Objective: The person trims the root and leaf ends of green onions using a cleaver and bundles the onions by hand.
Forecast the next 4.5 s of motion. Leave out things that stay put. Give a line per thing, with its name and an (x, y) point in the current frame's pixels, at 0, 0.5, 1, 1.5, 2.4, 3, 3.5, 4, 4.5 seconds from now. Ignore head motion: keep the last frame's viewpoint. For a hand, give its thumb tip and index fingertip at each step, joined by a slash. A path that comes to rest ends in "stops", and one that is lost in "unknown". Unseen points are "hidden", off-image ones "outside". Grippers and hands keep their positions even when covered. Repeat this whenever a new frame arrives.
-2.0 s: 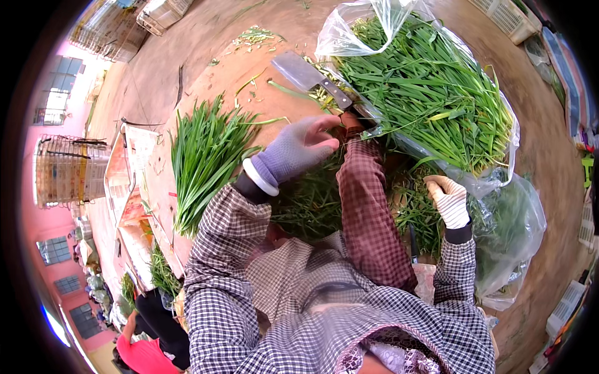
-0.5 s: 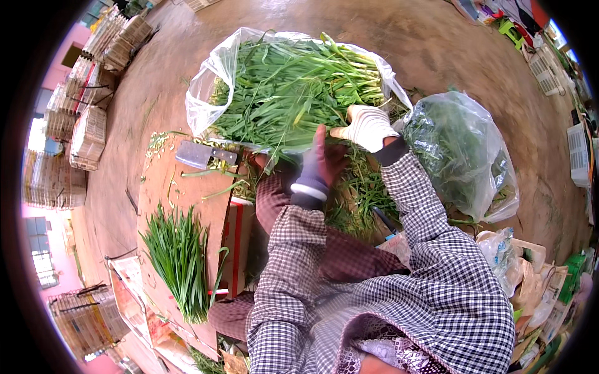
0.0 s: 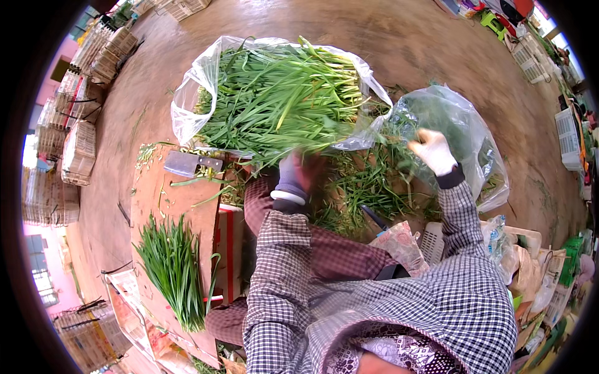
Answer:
bunch of green onions: (285, 140) (286, 139) (283, 137) (280, 120) (289, 126) (284, 117) (283, 121) (275, 120) (233, 171)
left hand: (306, 151)/(308, 148) (299, 146)/(304, 143) (302, 139)/(309, 139) (305, 127)/(307, 124) (309, 130)/(297, 133) (292, 125)/(307, 125) (298, 134)/(305, 131) (305, 137)/(308, 137) (242, 200)/(249, 199)
right hand: (411, 144)/(419, 143) (436, 214)/(442, 208) (338, 103)/(343, 74) (322, 165)/(313, 146) (428, 185)/(436, 183) (311, 144)/(312, 135) (330, 123)/(336, 121) (322, 146)/(330, 144) (322, 125)/(327, 130)

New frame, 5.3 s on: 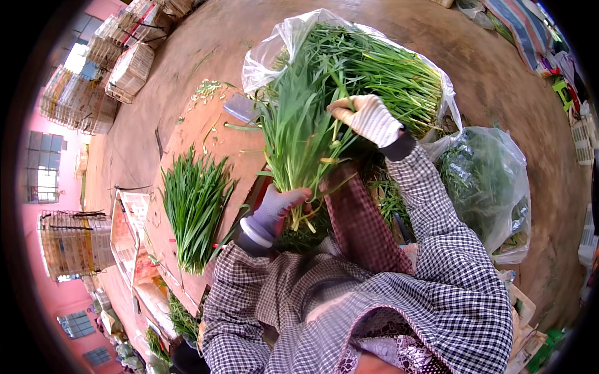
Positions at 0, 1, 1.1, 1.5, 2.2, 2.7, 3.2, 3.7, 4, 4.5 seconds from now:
steel cleaver with dark handle: (245, 110) (245, 110) (245, 110) (245, 110) (255, 110) (263, 114) (274, 111) (258, 130) stops
bunch of green onions: (298, 150) (296, 144) (282, 140) (210, 218) (220, 173) (224, 168) (227, 166) (233, 168) (239, 169) (239, 169)
left hand: (307, 191)/(305, 180) (322, 201)/(304, 184) (329, 208)/(311, 192) (294, 210)/(280, 200) (242, 177)/(220, 154) (235, 174)/(219, 148) (248, 166)/(214, 139) (249, 163)/(224, 141) (228, 153)/(222, 146) (229, 139)/(227, 136)
right hand: (335, 110)/(335, 107) (295, 204)/(293, 169) (285, 204)/(284, 179) (253, 191)/(240, 180) (274, 120)/(277, 102) (283, 122)/(280, 113) (285, 124)/(275, 109) (273, 144)/(271, 132) stops

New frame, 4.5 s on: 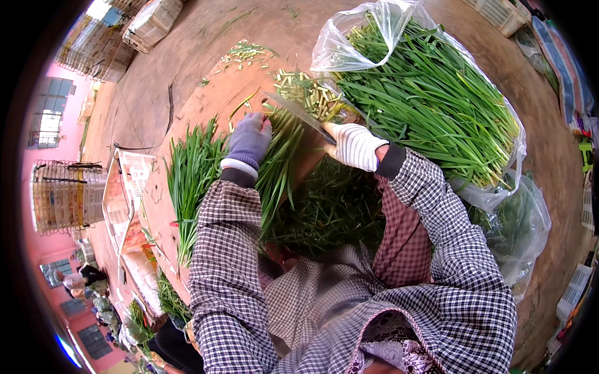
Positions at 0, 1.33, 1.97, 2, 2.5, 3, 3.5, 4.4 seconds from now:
steel cleaver with dark handle: (299, 113) (305, 122) (309, 120) (308, 119) (315, 125) (308, 117) (312, 123) (295, 115)
left hand: (267, 121)/(264, 117) (292, 164)/(270, 125) (282, 126)/(277, 123) (282, 122)/(279, 120) (291, 166)/(266, 125) (289, 157)/(264, 122) (291, 160)/(261, 124) (298, 159)/(262, 128)
right hand: (328, 146)/(328, 131) (327, 147)/(321, 128) (329, 150)/(321, 125) (328, 150)/(321, 125) (329, 150)/(320, 127) (324, 146)/(330, 138) (328, 141)/(330, 133) (295, 131)/(301, 105)

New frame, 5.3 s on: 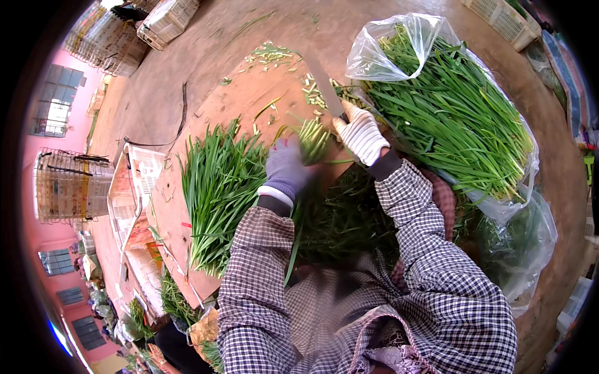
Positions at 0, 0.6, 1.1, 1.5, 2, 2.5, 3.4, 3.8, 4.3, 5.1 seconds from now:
steel cleaver with dark handle: (327, 90) (331, 139) (331, 138) (313, 131) (342, 106) (344, 123) (340, 117) stops
bunch of green onions: (298, 166) (299, 167) (300, 168) (299, 171) (292, 175) (270, 194) (303, 181) (277, 191) (408, 143) (381, 218)
left hand: (323, 167)/(292, 135) (316, 160)/(296, 139) (317, 161)/(298, 139) (310, 167)/(298, 142) (309, 171)/(298, 145) (283, 161)/(269, 133) (314, 171)/(295, 117) (220, 227)/(194, 219) (212, 223)/(187, 219) (245, 189)/(302, 140)
right hand: (333, 117)/(336, 104) (362, 166)/(373, 163) (362, 168)/(374, 165) (336, 149)/(344, 146) (367, 133)/(372, 131) (367, 150)/(362, 145) (284, 152)/(285, 123) (292, 137)/(295, 120) (431, 63)/(445, 44) (465, 189)/(464, 156)

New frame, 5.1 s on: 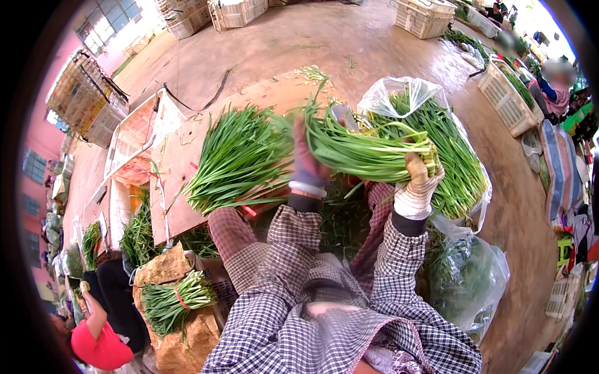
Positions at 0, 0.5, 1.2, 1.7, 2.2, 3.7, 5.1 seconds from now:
bunch of green onions: (360, 152) (304, 126) (328, 95) (239, 164) (200, 286) (221, 295) (217, 288)
left hand: (293, 119)/(330, 112) (290, 98)/(294, 102) (335, 96)/(332, 91) (251, 155)/(254, 144) (156, 282)/(161, 274) (193, 311)/(188, 302) (189, 304)/(185, 293)
right hand: (410, 152)/(411, 136) (369, 163)/(396, 133) (310, 127)/(310, 118) (307, 211)/(302, 205) (312, 220)/(311, 223) (272, 245)/(265, 238) (263, 267)/(260, 263)

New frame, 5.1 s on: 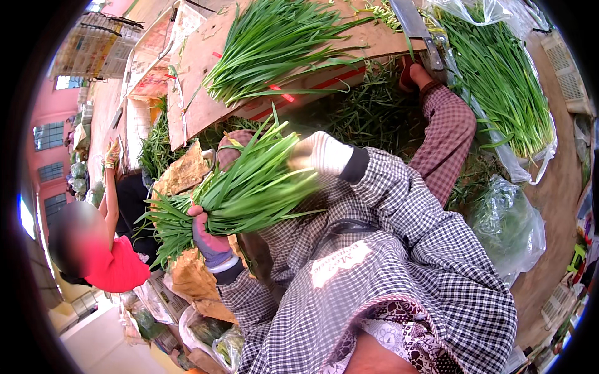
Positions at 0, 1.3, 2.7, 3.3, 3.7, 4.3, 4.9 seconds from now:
bunch of green onions: (236, 194) (238, 180) (246, 173) (246, 170) (259, 161) (248, 155) (253, 156)
left hand: (202, 217)/(198, 204) (209, 202)/(205, 190) (216, 189)/(219, 182) (218, 180)/(223, 172) (230, 169)/(237, 157) (225, 170)/(229, 165) (225, 171)/(227, 165)
right hand: (294, 165)/(291, 161) (390, 127)/(398, 103) (334, 122)/(333, 118) (306, 144)/(298, 132) (335, 135)/(330, 126) (305, 102)/(307, 82) (348, 152)/(345, 126)

